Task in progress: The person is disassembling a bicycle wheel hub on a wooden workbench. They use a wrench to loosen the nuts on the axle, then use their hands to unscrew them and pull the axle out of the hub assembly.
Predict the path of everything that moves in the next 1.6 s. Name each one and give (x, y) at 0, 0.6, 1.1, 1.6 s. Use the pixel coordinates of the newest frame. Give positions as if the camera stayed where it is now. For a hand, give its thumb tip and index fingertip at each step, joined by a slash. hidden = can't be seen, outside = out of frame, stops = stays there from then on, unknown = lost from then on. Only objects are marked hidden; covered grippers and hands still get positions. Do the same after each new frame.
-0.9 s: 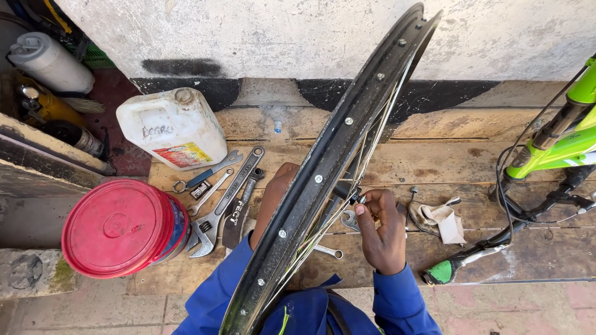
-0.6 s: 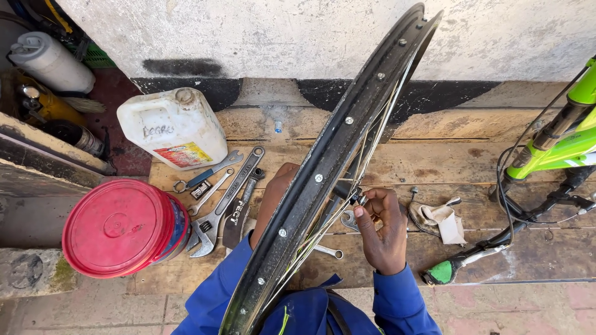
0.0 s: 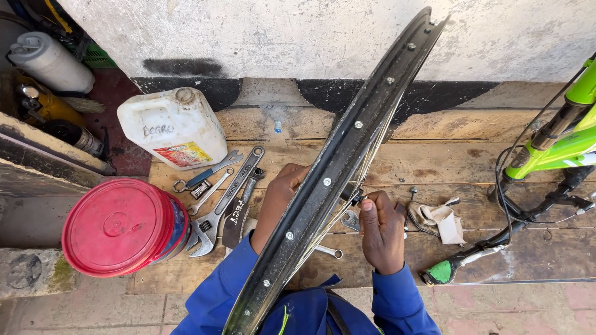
left hand: (315, 182)/(316, 160) (318, 186)/(314, 161) (315, 185)/(315, 161) (326, 194)/(317, 164)

